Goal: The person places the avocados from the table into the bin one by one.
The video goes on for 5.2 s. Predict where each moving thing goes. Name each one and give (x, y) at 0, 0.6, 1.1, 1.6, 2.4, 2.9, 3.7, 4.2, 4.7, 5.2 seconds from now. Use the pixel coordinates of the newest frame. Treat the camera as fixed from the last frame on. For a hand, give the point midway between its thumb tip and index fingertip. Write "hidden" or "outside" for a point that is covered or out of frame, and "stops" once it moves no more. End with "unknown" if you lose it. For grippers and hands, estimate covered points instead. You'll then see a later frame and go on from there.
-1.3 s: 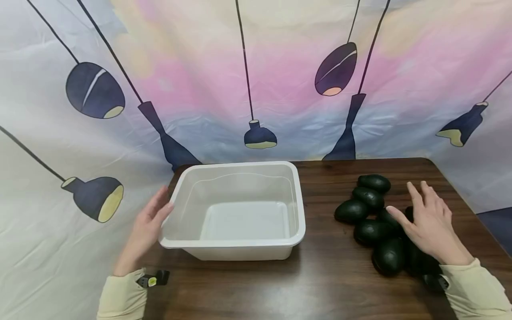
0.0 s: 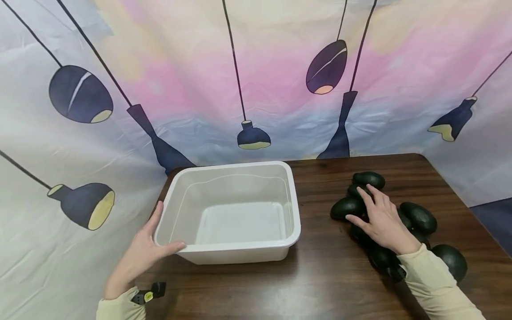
dark green avocado: (347, 209) (347, 209) (344, 209) (343, 209) (344, 205) (348, 198) (339, 174) (314, 177) (287, 196) (272, 217)
right hand: (348, 203) (342, 206) (340, 207) (340, 207) (343, 203) (348, 195) (340, 176) (317, 178) (290, 195) (270, 214)

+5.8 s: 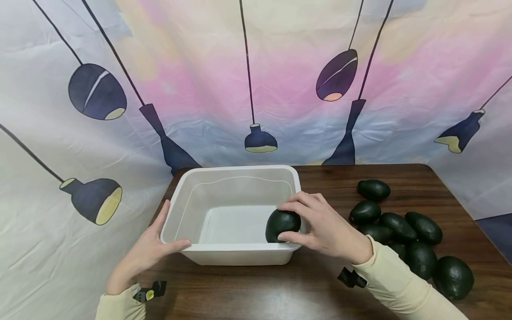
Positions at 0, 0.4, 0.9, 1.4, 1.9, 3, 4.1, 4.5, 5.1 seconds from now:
dark green avocado: (283, 226) (286, 226) (284, 227) (226, 213) stops
right hand: (273, 225) (274, 224) (273, 223) (279, 217) (300, 203) (361, 196) (359, 210) (355, 210) (351, 210)

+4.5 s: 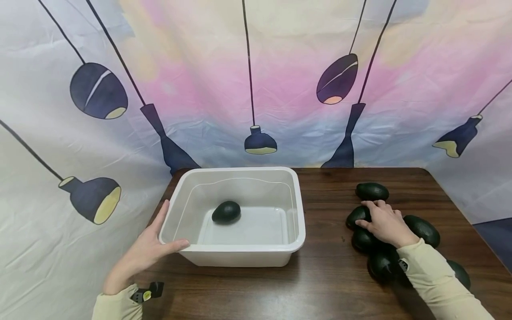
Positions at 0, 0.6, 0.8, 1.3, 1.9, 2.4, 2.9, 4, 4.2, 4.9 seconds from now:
dark green avocado: (360, 217) (359, 217) (359, 217) (362, 213) (359, 200) (349, 192) (333, 191) (292, 206) (288, 208) (278, 215)
right hand: (353, 213) (350, 213) (350, 212) (354, 207) (351, 196) (344, 192) (328, 194) (285, 210) (281, 211) (266, 217)

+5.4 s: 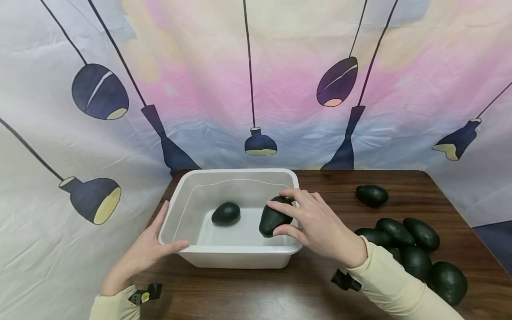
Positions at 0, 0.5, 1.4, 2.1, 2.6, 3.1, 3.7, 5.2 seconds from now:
dark green avocado: (277, 216) (277, 220) (265, 237) stops
dark green avocado: (372, 238) (372, 238) (372, 238) (372, 238) (372, 238) (372, 238) (365, 241) (339, 200)
right hand: (264, 220) (264, 219) (284, 206) (348, 202) (361, 219) (358, 229) (354, 237) (333, 201)

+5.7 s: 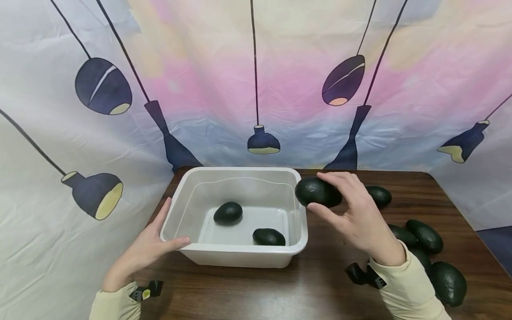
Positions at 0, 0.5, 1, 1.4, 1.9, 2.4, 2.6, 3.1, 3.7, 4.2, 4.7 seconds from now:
dark green avocado: (318, 193) (299, 199) (281, 210) (274, 217) (272, 222) (272, 231) (248, 228) stops
right hand: (309, 193) (287, 199) (269, 210) (261, 218) (257, 222) (256, 222) (259, 220) (279, 212) (340, 206) (373, 219) (377, 232)

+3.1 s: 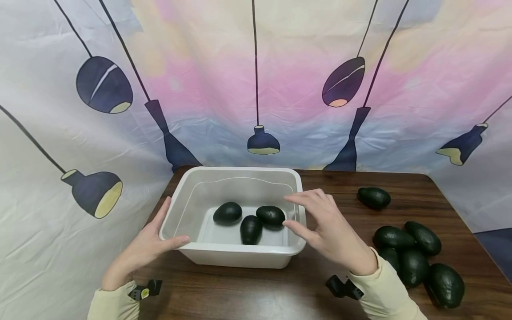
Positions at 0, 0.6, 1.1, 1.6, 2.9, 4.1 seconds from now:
right hand: (279, 212) (340, 207) (372, 220) (375, 233) (378, 227) (377, 226)

